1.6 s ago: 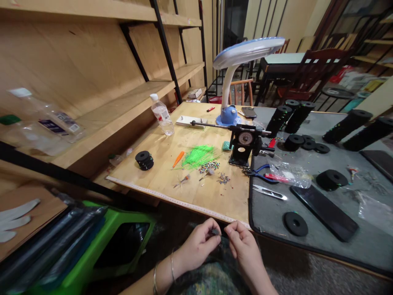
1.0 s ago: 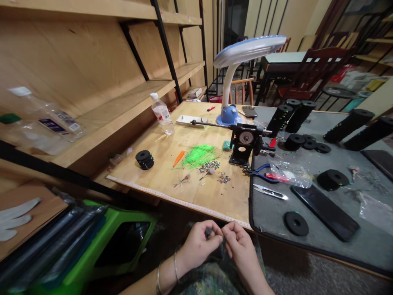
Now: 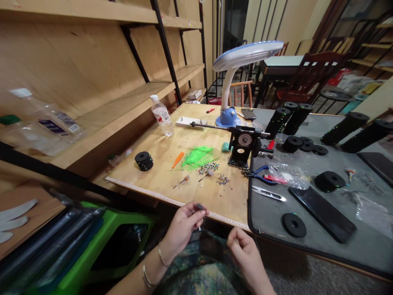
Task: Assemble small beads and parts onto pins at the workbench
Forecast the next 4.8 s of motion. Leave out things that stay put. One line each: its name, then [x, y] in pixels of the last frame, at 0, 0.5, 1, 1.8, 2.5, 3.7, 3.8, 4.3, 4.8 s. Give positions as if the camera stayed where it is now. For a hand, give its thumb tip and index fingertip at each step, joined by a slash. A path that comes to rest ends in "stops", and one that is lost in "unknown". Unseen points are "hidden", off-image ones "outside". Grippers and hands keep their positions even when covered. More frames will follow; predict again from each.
grey-headed pin tool: [200, 208] [208, 223] [205, 221] [209, 227] [209, 226] [211, 232] [211, 233] [214, 236] [213, 236]
left hand: [169, 211]/[168, 209] [185, 227]/[182, 232] [182, 222]/[177, 228] [177, 229]/[172, 228] [179, 229]/[175, 233] [172, 230]/[175, 236] [173, 232]/[176, 236] [174, 237]/[177, 243] [177, 239]/[179, 244]
right hand: [187, 239]/[193, 245] [184, 232]/[189, 241] [192, 220]/[183, 216] [187, 226]/[188, 236] [179, 234]/[183, 246] [179, 232]/[184, 244] [180, 231]/[184, 244] [181, 230]/[181, 236] [187, 226]/[188, 235]

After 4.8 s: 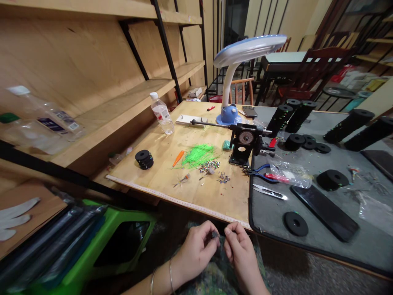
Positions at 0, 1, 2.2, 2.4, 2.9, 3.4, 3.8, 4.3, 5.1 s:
grey-headed pin tool: [214, 234] [212, 218] [209, 226] [213, 229] [214, 220] [218, 203] [222, 190] stops
left hand: [178, 237]/[180, 242] [181, 216]/[179, 221] [184, 224]/[181, 230] [184, 224]/[182, 231] [181, 213]/[180, 219] [178, 189]/[181, 182] [196, 179]/[197, 180] [209, 171]/[207, 165] [189, 217]/[186, 215]
right hand: [188, 224]/[188, 234] [183, 238]/[187, 245] [189, 227]/[187, 224] [193, 224]/[188, 212] [184, 224]/[188, 234] [199, 219]/[199, 228] [201, 222]/[200, 229] [204, 223]/[204, 232] [193, 231]/[192, 239]

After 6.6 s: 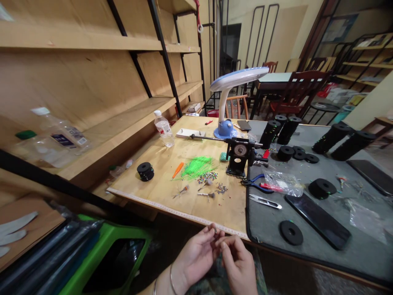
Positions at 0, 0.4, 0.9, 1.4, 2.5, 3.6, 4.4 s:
small metal swivel: [217, 234] [217, 233] [217, 233] [218, 232] [216, 227] [225, 229] [226, 224]
left hand: [177, 228]/[176, 225] [178, 228]/[177, 226] [177, 228]/[177, 226] [180, 230]/[177, 226] [180, 221]/[177, 225] [184, 229]/[187, 239] [185, 217]/[184, 222]
right hand: [183, 241]/[181, 248] [183, 241]/[181, 248] [183, 241]/[180, 248] [182, 239]/[181, 247] [179, 231]/[178, 239] [192, 229]/[191, 238] [195, 228]/[194, 236]

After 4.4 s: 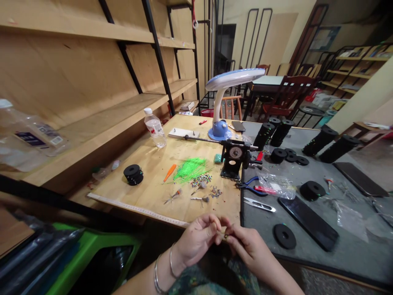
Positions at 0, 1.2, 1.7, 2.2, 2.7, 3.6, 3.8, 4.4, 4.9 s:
grey-headed pin tool: [204, 199] [204, 199] [204, 199] [204, 199] [204, 199] [204, 199] [204, 199] [204, 199] [206, 212]
small metal swivel: [223, 234] hidden [249, 233] stops
left hand: [180, 225]/[179, 230] [165, 213]/[163, 216] [168, 239]/[168, 250] [164, 252]/[164, 264] [166, 235]/[167, 245] [177, 234]/[175, 239] [175, 234]/[174, 241] [168, 209]/[171, 210] [167, 212]/[169, 205]
right hand: [190, 234]/[188, 243] [211, 224]/[208, 228] [218, 242]/[214, 225] [173, 259]/[168, 253] [177, 249]/[179, 260] [179, 244]/[177, 247] [187, 236]/[184, 217] [181, 234]/[183, 245] [189, 235]/[186, 244]

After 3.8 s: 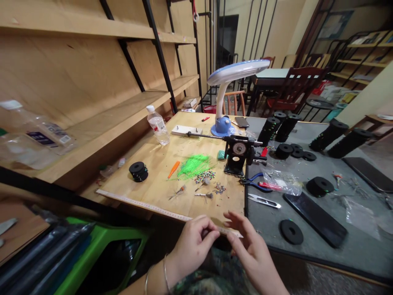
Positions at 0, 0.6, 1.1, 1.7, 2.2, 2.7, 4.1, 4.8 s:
grey-headed pin tool: [209, 195] [209, 195] [211, 209] [212, 248] [214, 246] [209, 242] [212, 246] [215, 251]
left hand: [180, 230]/[178, 237] [172, 205]/[175, 207] [171, 208]/[173, 202] [182, 246]/[176, 252] [184, 249]/[179, 253] [180, 244]/[175, 248] [175, 247]/[175, 251] [179, 254]/[177, 259]
right hand: [191, 232]/[189, 213] [185, 230]/[188, 241] [193, 231]/[190, 240] [181, 244]/[181, 252] [182, 244]/[183, 253] [178, 248]/[180, 261] [178, 247]/[182, 260] [186, 242]/[186, 252]

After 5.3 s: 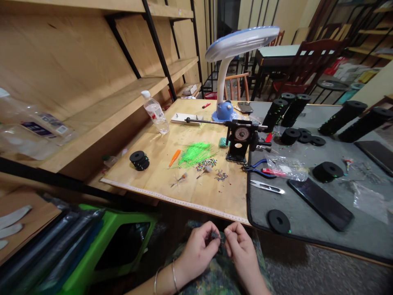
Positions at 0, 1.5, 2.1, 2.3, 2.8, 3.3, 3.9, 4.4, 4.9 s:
grey-headed pin tool: [214, 235] [204, 213] [197, 216] [206, 221] [211, 228] [213, 230] [215, 233] [217, 237] [213, 235]
left hand: [180, 238]/[180, 239] [173, 213]/[171, 218] [168, 216]/[165, 221] [176, 224]/[172, 228] [178, 231]/[177, 235] [176, 231]/[179, 236] [176, 234]/[180, 238] [177, 237]/[181, 243] [175, 239]/[180, 242]
right hand: [188, 225]/[189, 235] [188, 244]/[191, 247] [186, 234]/[187, 240] [184, 236]/[185, 243] [180, 240]/[180, 246] [178, 243]/[178, 250] [182, 236]/[181, 239] [186, 233]/[185, 237] [188, 230]/[189, 237]

